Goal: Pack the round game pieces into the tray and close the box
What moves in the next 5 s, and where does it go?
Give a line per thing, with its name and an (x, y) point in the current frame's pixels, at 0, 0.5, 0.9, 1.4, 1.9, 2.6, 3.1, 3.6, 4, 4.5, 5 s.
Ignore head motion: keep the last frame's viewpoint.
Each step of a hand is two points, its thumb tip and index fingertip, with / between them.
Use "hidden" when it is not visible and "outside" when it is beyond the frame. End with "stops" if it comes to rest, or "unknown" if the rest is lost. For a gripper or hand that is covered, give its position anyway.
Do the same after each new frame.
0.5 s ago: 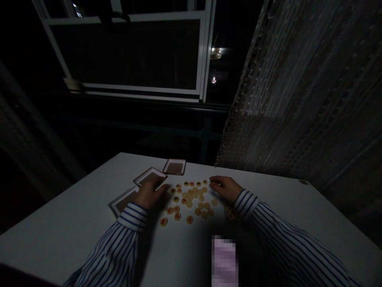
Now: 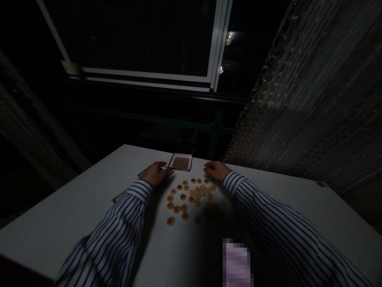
Chinese chess box lid: (180, 163) (180, 163) (182, 163) (182, 162) (184, 156) (190, 150) (200, 155) (220, 165) (238, 174) (251, 179) (260, 179)
left hand: (169, 169)/(166, 164) (169, 161)/(166, 158) (172, 162)/(171, 162) (174, 162)/(173, 162) (174, 157)/(175, 156) (178, 152)/(178, 150) (188, 158)/(187, 156) (209, 168)/(205, 163) (228, 179)/(222, 171) (237, 181)/(232, 173) (246, 176)/(241, 172)
right hand: (205, 169)/(204, 166) (195, 164)/(195, 165) (190, 165)/(192, 168) unknown

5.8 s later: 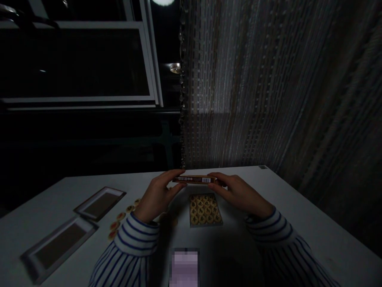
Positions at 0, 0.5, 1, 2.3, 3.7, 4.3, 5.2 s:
Chinese chess box lid: (195, 179) (195, 181) (195, 189) (196, 198) (197, 196) (197, 197) (191, 193)
left hand: (185, 186)/(185, 171) (185, 184)/(187, 171) (184, 182)/(187, 170) (191, 187)/(197, 181) (192, 184)/(192, 172) (192, 184)/(194, 177) (182, 179)/(183, 173)
right hand: (211, 186)/(205, 178) (210, 183)/(205, 170) (211, 180)/(205, 171) (207, 184)/(202, 174) (205, 189)/(198, 181) (204, 189)/(198, 182) (208, 185)/(204, 176)

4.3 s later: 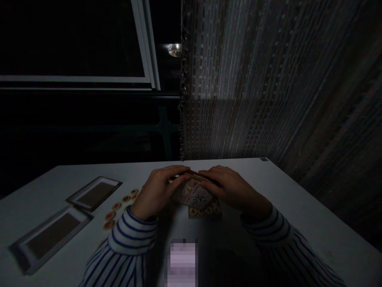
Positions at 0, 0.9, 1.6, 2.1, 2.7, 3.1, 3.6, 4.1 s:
Chinese chess box lid: (194, 192) (187, 187) (189, 182) (194, 184) (195, 194) (194, 192) (190, 182) (190, 187)
left hand: (189, 177)/(192, 170) (177, 172)/(179, 165) (172, 167)/(172, 163) (178, 175)/(179, 173) (189, 185)/(192, 176) (187, 182)/(192, 176) (180, 176)/(183, 168) (182, 180)/(182, 168)
right hand: (202, 184)/(196, 175) (207, 179)/(203, 169) (210, 172)/(204, 163) (209, 174)/(203, 165) (204, 178)/(195, 170) (206, 177)/(198, 166) (208, 176)/(200, 166) (208, 178)/(200, 170)

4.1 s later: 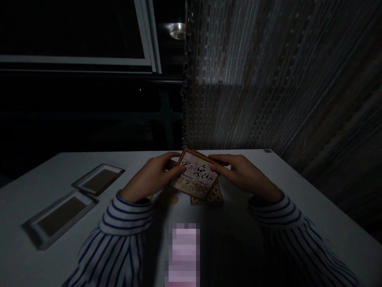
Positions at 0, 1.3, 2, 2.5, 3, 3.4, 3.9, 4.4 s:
Chinese chess box lid: (195, 174) (193, 166) (192, 161) (200, 151) (202, 148) (198, 146) stops
left hand: (186, 167)/(186, 155) (180, 156)/(178, 142) (178, 152)/(173, 139) (186, 161)/(177, 141) (186, 160)/(182, 149) (183, 157)/(180, 150) (179, 154)/(177, 148) (179, 154)/(177, 149)
right hand: (213, 165)/(204, 157) (215, 159)/(212, 146) (210, 163)/(205, 152) (218, 154)/(212, 147) (220, 152)/(214, 147) (220, 151)/(220, 141) (211, 167)/(206, 150) (214, 163)/(208, 151)

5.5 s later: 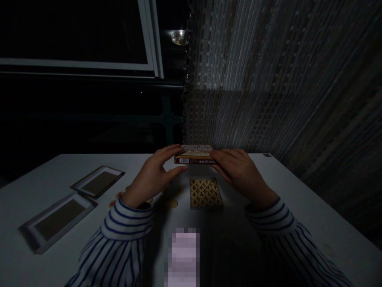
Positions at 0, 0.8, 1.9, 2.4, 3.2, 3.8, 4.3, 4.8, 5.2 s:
Chinese chess box lid: (196, 154) (197, 155) (203, 170) (209, 164) (205, 164) (206, 167) stops
left hand: (186, 167)/(183, 147) (182, 163)/(182, 150) (184, 156)/(184, 150) (192, 153)/(192, 147) (192, 158)/(195, 154) (193, 160)/(195, 156) (194, 162)/(196, 158) stops
right hand: (215, 167)/(210, 155) (219, 168)/(215, 153) (228, 160)/(221, 151) (231, 156)/(223, 147) (223, 159)/(217, 154) (223, 161)/(216, 156) (222, 163)/(216, 159) (222, 164)/(216, 161) (222, 165)/(217, 162)

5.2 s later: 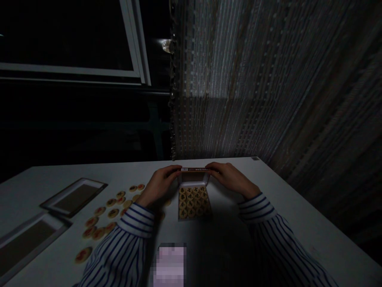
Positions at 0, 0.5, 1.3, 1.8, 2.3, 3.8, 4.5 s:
Chinese chess box lid: (193, 177) (193, 177) (193, 177) (194, 178) (195, 178) (194, 186) (194, 189)
left hand: (180, 171)/(184, 168) (180, 173)/(183, 169) (180, 173)/(184, 170) (181, 174)/(184, 171) (181, 176)/(184, 173) (180, 188)/(182, 182) (179, 192)/(182, 185)
right hand: (209, 172)/(204, 169) (209, 172)/(203, 169) (210, 173)/(204, 170) (210, 173)/(204, 170) (210, 175)/(205, 171) (212, 186)/(207, 179) (213, 190)/(207, 183)

